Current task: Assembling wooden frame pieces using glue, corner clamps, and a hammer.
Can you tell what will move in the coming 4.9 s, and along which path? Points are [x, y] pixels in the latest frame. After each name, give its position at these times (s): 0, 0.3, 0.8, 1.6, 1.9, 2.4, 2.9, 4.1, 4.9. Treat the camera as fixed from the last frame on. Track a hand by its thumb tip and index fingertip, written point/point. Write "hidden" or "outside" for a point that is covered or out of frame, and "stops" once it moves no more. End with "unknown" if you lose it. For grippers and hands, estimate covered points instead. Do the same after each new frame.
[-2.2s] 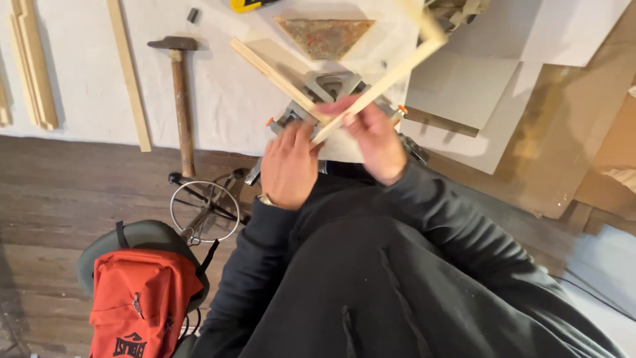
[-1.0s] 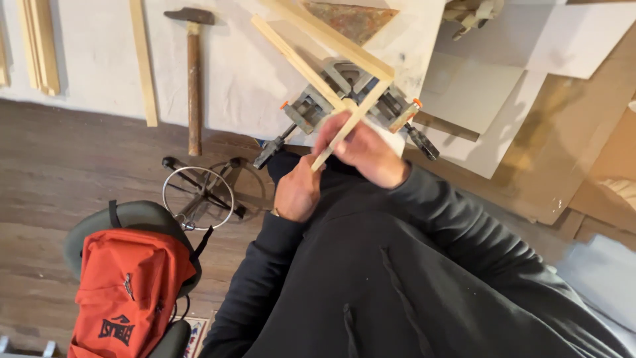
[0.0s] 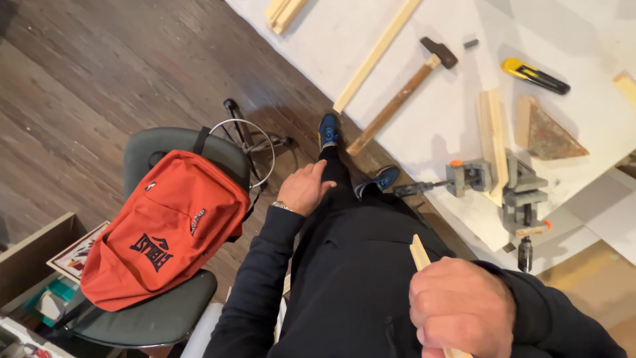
L-shaped wooden frame piece: [423, 259] [380, 219] [290, 149] outside outside outside stops
long thin wooden frame strip: [378, 54] [378, 54] [378, 54] [378, 54] [378, 54] [378, 54] [378, 54] [378, 54] [365, 13]
short mitred wooden piece: [493, 144] [493, 144] [493, 144] [493, 144] [493, 144] [493, 144] [466, 123] [445, 158] [452, 160]
grey metal corner clamp: [509, 189] [509, 189] [509, 189] [509, 189] [509, 189] [509, 189] [509, 189] [509, 189] [490, 169]
left hand: [334, 183]/[324, 159] [309, 161]/[298, 141] [157, 95]/[161, 91] [307, 19]/outside [322, 22]/[318, 7] [419, 116]/[441, 108] [493, 185]/[509, 192] [476, 190]/[498, 184] [371, 35]/[368, 17]
right hand: [421, 337]/[431, 329] [355, 288]/[362, 277] [283, 138]/[295, 114] [349, 131]/[355, 129] [385, 170]/[388, 174] [436, 207]/[435, 218] [489, 219]/[506, 205] [514, 224]/[503, 235] [456, 188]/[445, 202]

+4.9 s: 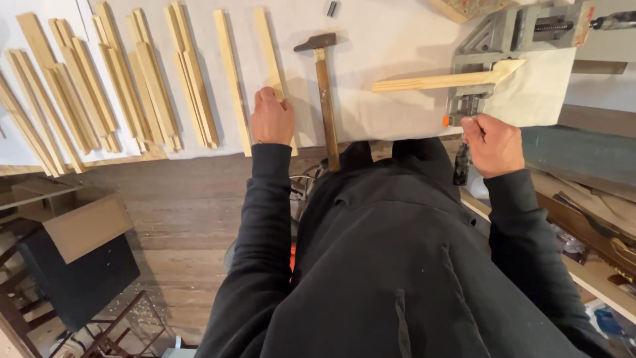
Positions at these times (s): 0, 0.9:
long thin wooden frame strip: [275, 80] [437, 80]
grey metal corner clamp: [492, 50] [479, 58]
left hand: [285, 100]/[272, 95] [424, 95]/[425, 77]
right hand: [465, 118]/[472, 134] [462, 138]/[468, 152]

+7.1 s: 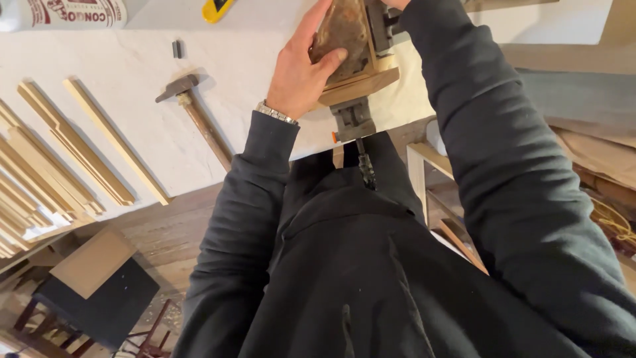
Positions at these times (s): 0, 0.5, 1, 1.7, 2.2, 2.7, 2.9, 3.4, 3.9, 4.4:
long thin wooden frame strip: [370, 55] [367, 54] [352, 72] [377, 65] [385, 51] [385, 50] [386, 50] [387, 50] [389, 47] [391, 44]
triangular mottled block: [344, 38] [342, 40] [333, 47] [351, 49] [367, 32] stops
short mitred wooden piece: [360, 88] [360, 88] [360, 88] [360, 88] [360, 88] [354, 77] [354, 76] [387, 72] stops
grey metal corner clamp: hidden hidden [358, 115] [358, 115] [358, 115] [358, 115] [358, 115] [364, 106] [367, 99] [368, 97]
left hand: [342, 54]/outside [334, 52]/outside [340, 51]/[324, 27] [343, 72]/[306, 22] [375, 45]/[359, 19] [373, 38]/[359, 32] [374, 37]/[358, 33] [380, 41]/[363, 25] unknown

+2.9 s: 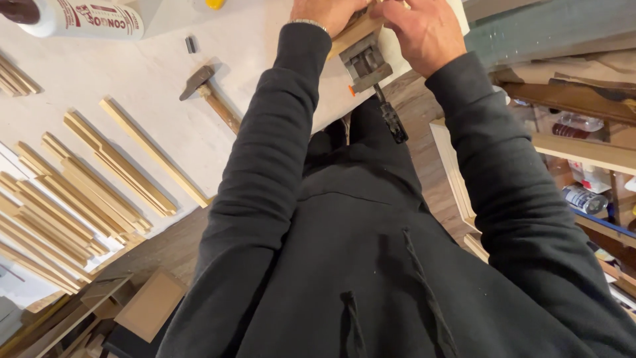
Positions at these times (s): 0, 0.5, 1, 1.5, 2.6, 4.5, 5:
long thin wooden frame strip: [379, 4] [380, 2] outside outside outside outside outside
triangular mottled block: outside outside outside outside outside [371, 10] [371, 10]
short mitred wooden piece: [353, 35] [379, 23] stops
grey metal corner clamp: [366, 64] [369, 67] [371, 63] [372, 61] [382, 45] outside outside
right hand: [391, 26]/[384, 16] [383, 131]/[401, 111] [408, 102]/[388, 123] [407, 95]/[386, 115] [380, 110]/[388, 120] outside outside

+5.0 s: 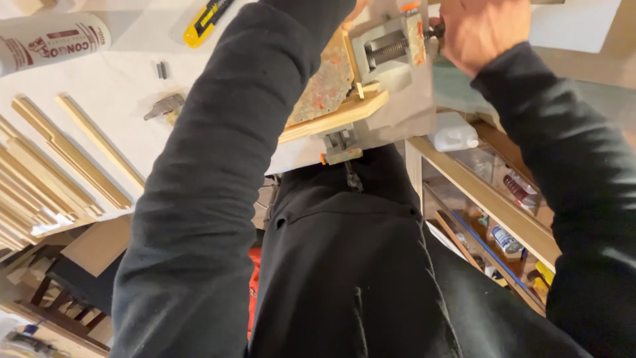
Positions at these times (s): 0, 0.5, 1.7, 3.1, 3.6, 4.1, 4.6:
long thin wooden frame strip: [352, 64] [356, 69] [356, 69] [327, 85] [326, 79] [326, 78] [348, 74]
triangular mottled block: [328, 82] [321, 83] [312, 66] stops
short mitred wooden piece: [333, 119] [333, 119] [333, 119] [333, 119] [333, 119] [333, 119] [302, 120]
grey metal corner clamp: [378, 65] [380, 49] [374, 49] [352, 97] [345, 104] [357, 49] [357, 49]
right hand: [448, 19]/[456, 20] [460, 22]/[459, 17] [413, 132]/[421, 120] [337, 166]/[348, 171] [333, 169]/[355, 168] [301, 133]/[359, 97] [318, 130]/[336, 100]

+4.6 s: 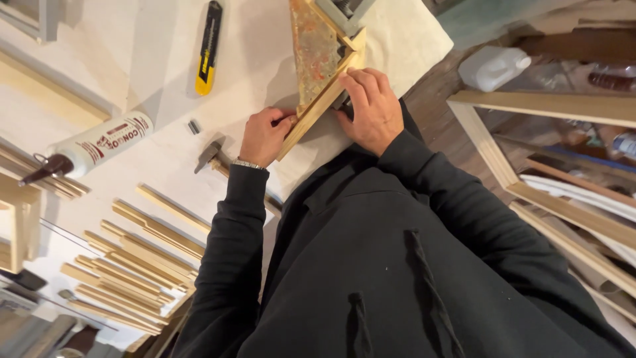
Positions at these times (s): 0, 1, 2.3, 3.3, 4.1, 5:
long thin wooden frame strip: [340, 36] [298, 35] [328, 28] stops
short mitred wooden piece: [320, 102] [305, 104] [323, 87] [328, 88] [327, 86] [335, 80]
grey metal corner clamp: [346, 18] [346, 18] [346, 18] [346, 18] [346, 18] [343, 77]
left hand: [291, 118]/[292, 113] [282, 132]/[283, 129] [323, 114]/[326, 75] [320, 119]/[334, 96] [320, 119]/[332, 94] [316, 114]/[338, 86]
right hand: [341, 112]/[343, 73] [345, 116]/[346, 75] [346, 114]/[355, 79] [344, 107]/[352, 63] [343, 101]/[348, 62] [388, 140]/[393, 130]

